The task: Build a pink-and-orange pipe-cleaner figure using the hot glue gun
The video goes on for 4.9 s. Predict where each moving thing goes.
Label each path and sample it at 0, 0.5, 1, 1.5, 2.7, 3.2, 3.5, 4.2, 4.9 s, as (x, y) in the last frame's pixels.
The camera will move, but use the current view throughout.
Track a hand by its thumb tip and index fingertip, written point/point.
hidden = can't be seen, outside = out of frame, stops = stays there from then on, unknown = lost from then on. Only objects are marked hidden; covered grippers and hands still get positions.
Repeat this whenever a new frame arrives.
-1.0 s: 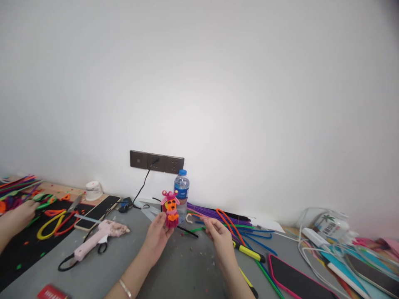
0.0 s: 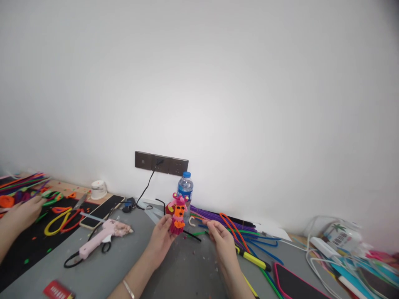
pink-and-orange pipe-cleaner figure: (179, 213) (182, 217) (183, 221) (181, 226) (191, 256) (196, 233) (195, 230) (195, 231) (195, 228)
left hand: (172, 218)/(171, 219) (178, 222)/(175, 221) (181, 225)/(181, 217) (183, 228)/(183, 223) (188, 259)/(198, 251) (186, 231)/(195, 234) (189, 237)/(192, 227) (186, 233)/(188, 222) (187, 237)/(184, 225)
right hand: (209, 222)/(208, 226) (207, 222)/(205, 225) (213, 220)/(212, 229) (213, 221)/(211, 229) (199, 242)/(190, 234) (203, 226)/(201, 219) (203, 227)/(203, 219) (202, 227)/(204, 219) (203, 225)/(207, 216)

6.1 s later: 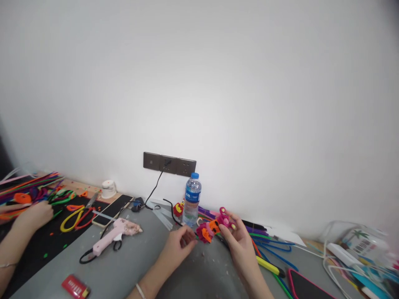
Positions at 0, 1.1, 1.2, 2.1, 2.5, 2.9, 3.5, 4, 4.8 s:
pink-and-orange pipe-cleaner figure: (214, 227) (167, 199) (166, 199) (169, 197) stops
black pipe cleaner: (177, 223) (177, 223) (177, 223) (171, 211) (187, 237) (214, 247) (200, 219) (203, 243) (206, 260)
left hand: (196, 242)/(196, 240) (189, 250)/(196, 240) (187, 248)/(196, 243) (186, 224)/(194, 227) (194, 243)/(207, 245) (212, 267)/(219, 272) (179, 216)/(177, 216) (185, 219)/(181, 225) (199, 232)/(199, 246)
right hand: (221, 224)/(222, 212) (167, 190)/(168, 186) (171, 190)/(168, 187) (163, 232)/(154, 232) (208, 216)/(203, 218) (202, 224)/(199, 224) (232, 217)/(226, 209) (233, 212)/(228, 206) (207, 218)/(214, 231)

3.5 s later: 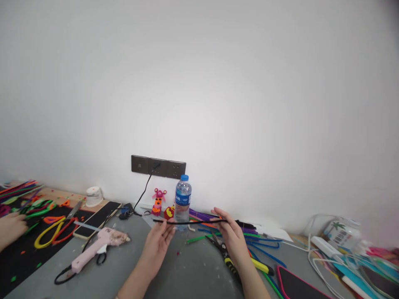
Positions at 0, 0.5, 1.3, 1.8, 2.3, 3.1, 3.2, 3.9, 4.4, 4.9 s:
black pipe cleaner: (190, 222) (193, 246) (196, 264) (194, 262) (188, 240) (193, 244) (194, 245) (198, 240) (191, 240) (182, 236)
left hand: (168, 220)/(167, 220) (175, 222)/(171, 229) (188, 235)/(189, 249) (191, 241)/(193, 259) (193, 251)/(190, 234) (189, 252)/(193, 261) (191, 253)/(190, 271) (188, 238)/(181, 261) (192, 251)/(190, 238) (183, 238)/(183, 232)
right hand: (221, 217)/(216, 209) (222, 212)/(217, 206) (197, 220)/(204, 233) (197, 218)/(186, 234) (209, 217)/(204, 235) (202, 218)/(201, 239) (206, 217)/(203, 241) (216, 214)/(213, 236) (212, 215)/(209, 235) (196, 221)/(198, 242)

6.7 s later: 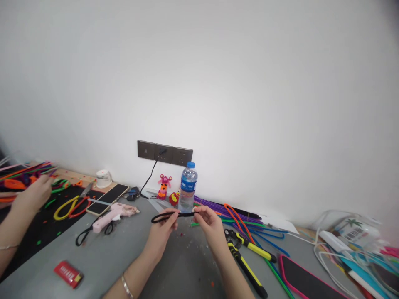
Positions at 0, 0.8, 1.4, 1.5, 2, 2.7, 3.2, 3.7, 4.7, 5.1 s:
black pipe cleaner: (175, 215) (175, 213) (176, 215) (176, 215) (175, 215) (174, 219) (166, 221) (175, 230) (191, 231) (198, 218)
left hand: (179, 213)/(178, 212) (177, 211)/(176, 211) (180, 213)/(177, 217) (180, 213)/(177, 217) (178, 212)/(175, 213) (174, 209)/(172, 221) (162, 202)/(163, 217) (176, 211)/(178, 214) (192, 226)/(199, 236) (194, 229)/(193, 241)
right hand: (195, 213)/(196, 211) (195, 213)/(195, 213) (197, 212)/(197, 210) (197, 212)/(197, 211) (197, 213)/(197, 210) (194, 215)/(199, 216) (185, 225)/(184, 225) (189, 215)/(189, 223) (204, 208)/(206, 217) (211, 205)/(211, 213)

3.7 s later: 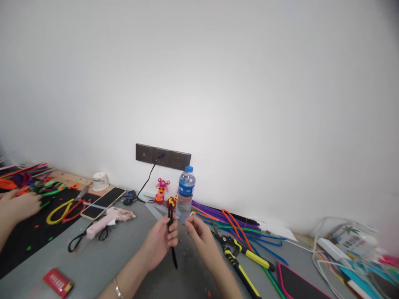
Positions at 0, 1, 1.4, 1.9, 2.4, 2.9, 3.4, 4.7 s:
black pipe cleaner: (171, 237) (188, 238) (195, 225) (191, 224) (191, 226) (187, 214) (187, 214) (172, 218)
left hand: (173, 217)/(175, 220) (189, 233)/(195, 243) (191, 235)/(190, 248) (182, 228)/(183, 236) (181, 229)/(183, 236) (182, 227)/(184, 236) (182, 229)/(188, 232) (181, 224)/(178, 239)
right hand: (186, 222)/(186, 230) (201, 214)/(203, 224) (209, 211)/(208, 220) (191, 222)/(190, 224) (187, 230)/(183, 229) (182, 226)/(184, 230) (180, 226)/(184, 231) (177, 230)/(179, 237)

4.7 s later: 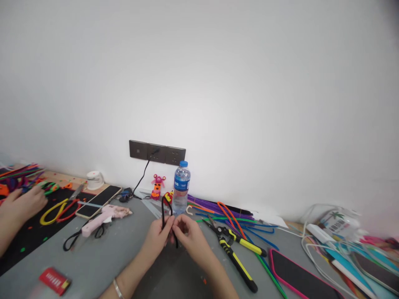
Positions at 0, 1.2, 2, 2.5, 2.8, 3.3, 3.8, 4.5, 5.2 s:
black pipe cleaner: (167, 213) (169, 214) (166, 213) (165, 213) (161, 213) (159, 211) (167, 211) (166, 214) (180, 226)
left hand: (176, 217)/(174, 232) (175, 216)/(172, 231) (172, 214)/(172, 228) (172, 215)/(170, 231) (166, 211)/(166, 223) (168, 207)/(167, 223) (181, 216)/(176, 226) (178, 216)/(175, 224) (180, 221)/(177, 247)
right hand: (172, 224)/(175, 230) (169, 230)/(175, 229) (167, 228)/(172, 226) (168, 224)/(171, 228) (167, 227)/(167, 232) (182, 226)/(184, 220) (180, 223)/(178, 221) (177, 224)/(181, 225) (186, 215)/(183, 227)

